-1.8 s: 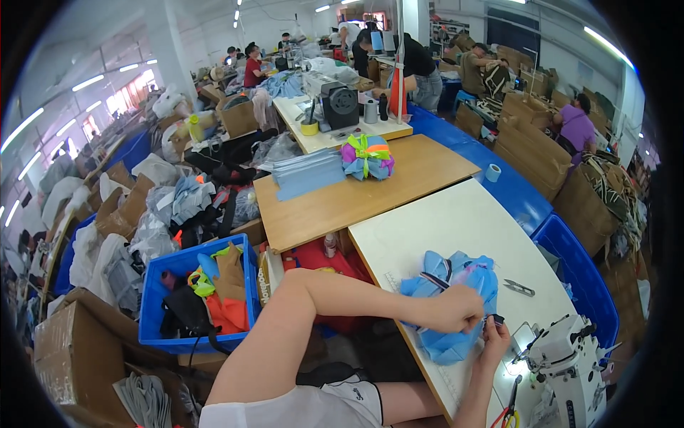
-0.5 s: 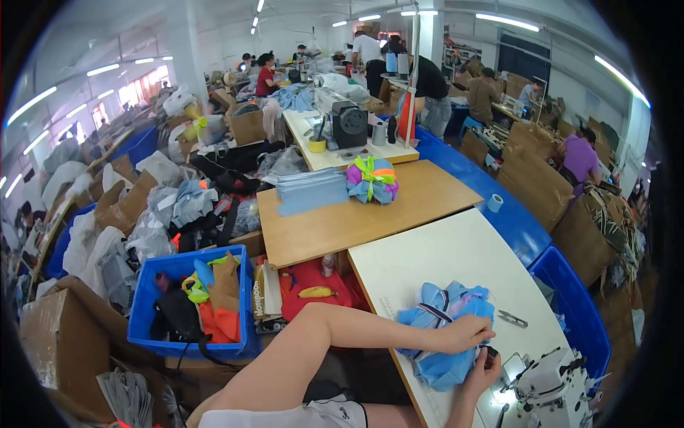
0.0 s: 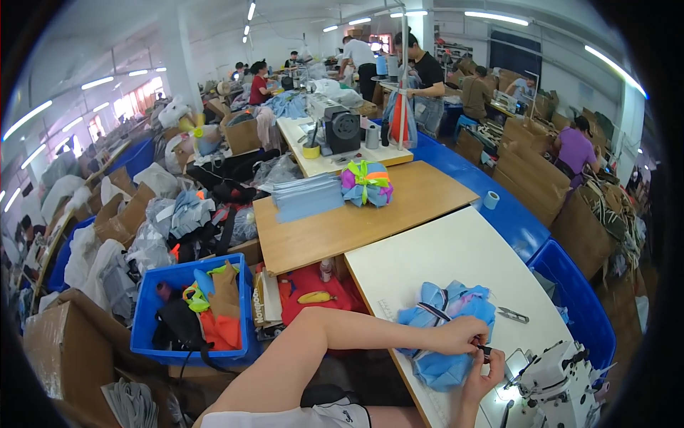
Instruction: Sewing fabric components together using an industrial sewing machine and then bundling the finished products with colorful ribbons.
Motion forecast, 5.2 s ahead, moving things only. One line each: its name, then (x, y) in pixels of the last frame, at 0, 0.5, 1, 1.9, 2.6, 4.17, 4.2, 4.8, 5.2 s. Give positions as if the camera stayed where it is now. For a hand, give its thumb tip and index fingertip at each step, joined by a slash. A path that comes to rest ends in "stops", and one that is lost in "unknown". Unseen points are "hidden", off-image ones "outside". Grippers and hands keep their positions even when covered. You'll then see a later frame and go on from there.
right hand: (481, 353)/(482, 353) (486, 350)/(486, 340) (493, 347)/(489, 346) (475, 352)/(480, 340) (474, 345)/(477, 345) stops

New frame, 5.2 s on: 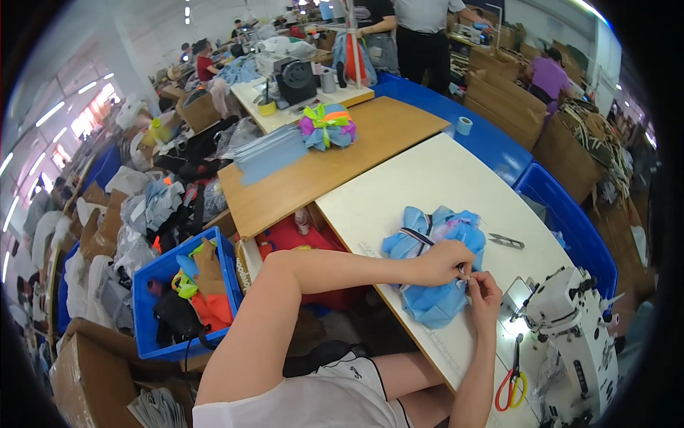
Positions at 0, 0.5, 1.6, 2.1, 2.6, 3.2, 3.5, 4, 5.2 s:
blue fabric bundle with black-and-white tie: (434, 264) (441, 264) (443, 261) (419, 267) (410, 255) (321, 170) (336, 156) (364, 167) (364, 167)
blue and purple fabric bundle with neon green ribbon: (327, 126) (327, 126) (327, 126) (327, 126) (327, 126) (327, 126) (324, 126) (317, 119) (440, 236)
left hand: (462, 276)/(463, 273) (456, 278)/(458, 274) (417, 229)/(406, 199) (398, 256)/(396, 249) (401, 246)/(398, 233) (299, 170)/(300, 166) (302, 117)/(298, 127) (298, 99)/(292, 98) (442, 199)/(450, 177)
right hand: (471, 278)/(469, 278) (463, 283)/(463, 280) (466, 275)/(466, 275) (455, 283)/(459, 279) (458, 271)/(460, 268) (354, 201)/(353, 186) (358, 207)/(361, 195) (346, 201)/(353, 184) (370, 348)/(369, 317)

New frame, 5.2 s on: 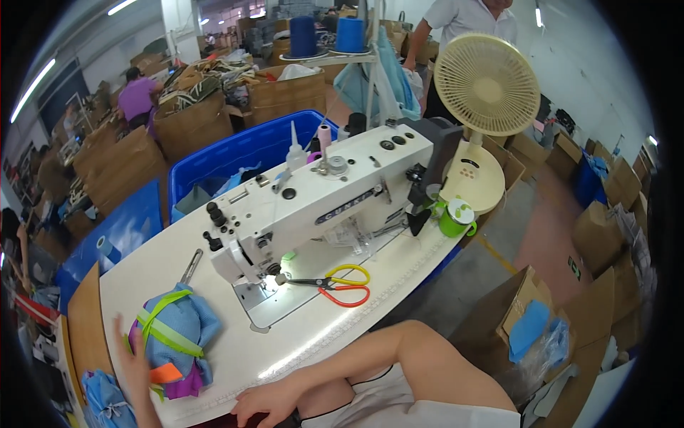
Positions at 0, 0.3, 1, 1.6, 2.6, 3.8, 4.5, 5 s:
blue and purple fabric bundle with neon green ribbon: (174, 340) (174, 338) (181, 337) (187, 352) (188, 363) (108, 380) (197, 385) (208, 377)
left hand: (135, 335)/(119, 315) (141, 338)/(135, 325) (150, 341)/(146, 323) (179, 354)/(157, 328) (208, 375)/(171, 342) (105, 423)/(101, 398) (174, 398)/(168, 392) (165, 363)/(148, 355)
right hand: outside (495, 197)/(488, 188) (287, 335)/(280, 314) (286, 340)/(280, 319) (344, 291)/(336, 277) (297, 301)/(291, 293) (226, 355)/(219, 350) (163, 361)/(163, 357)

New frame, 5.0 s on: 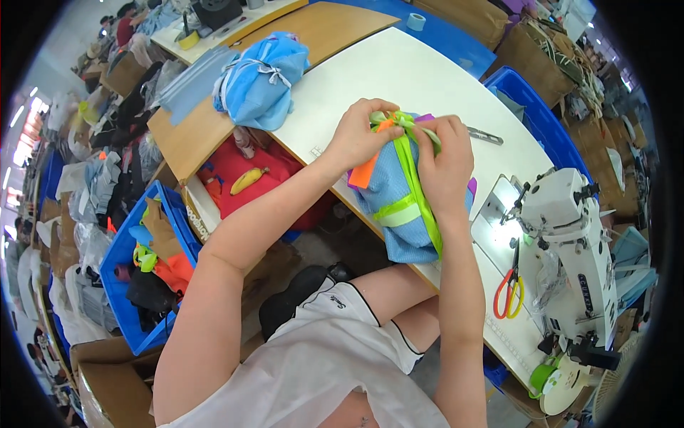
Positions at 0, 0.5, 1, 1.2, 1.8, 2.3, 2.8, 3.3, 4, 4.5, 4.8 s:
blue and purple fabric bundle with neon green ribbon: (409, 187) (409, 185) (416, 190) (414, 187) (418, 180) (414, 181) (415, 181) (415, 171) (417, 180) (417, 177) (414, 176)
left hand: (401, 132)/(393, 107) (386, 133)/(386, 117) (387, 137)/(391, 122) (387, 138)/(391, 123) (387, 123)/(385, 116) (385, 144)/(390, 127) (381, 115)/(385, 100) (370, 104)/(374, 105) (401, 128)/(402, 112) (404, 117)/(409, 108) (400, 119)/(400, 114)
right hand: (417, 133)/(422, 132) (424, 127)/(428, 113) (401, 121)/(406, 128) (452, 116)/(446, 126) (413, 151)/(423, 145) (429, 145)/(431, 151) (413, 150)/(420, 152) (436, 135)/(438, 136) (422, 137)/(432, 133) (415, 134)/(422, 129) (411, 134)/(418, 129)

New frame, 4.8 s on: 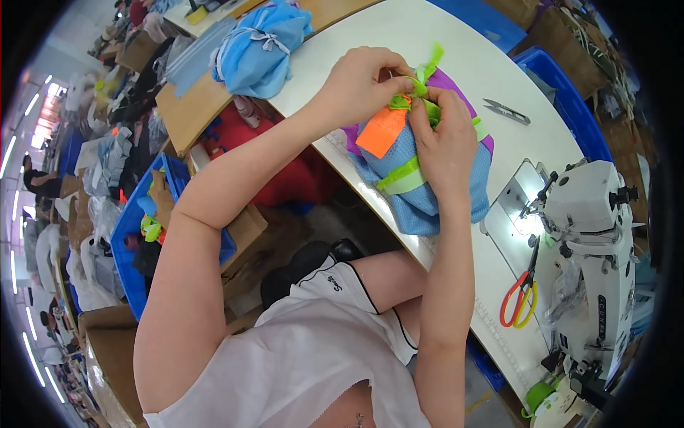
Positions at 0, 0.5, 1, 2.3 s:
blue and purple fabric bundle with neon green ribbon: (420, 153) (421, 149) (411, 138) (413, 118)
left hand: (405, 86)/(406, 81) (412, 74)/(406, 84) (396, 59)/(393, 64) (384, 137)/(391, 113)
right hand: (416, 103)/(427, 99) (416, 92)/(426, 91) (400, 86)/(406, 83) (386, 177)/(388, 155)

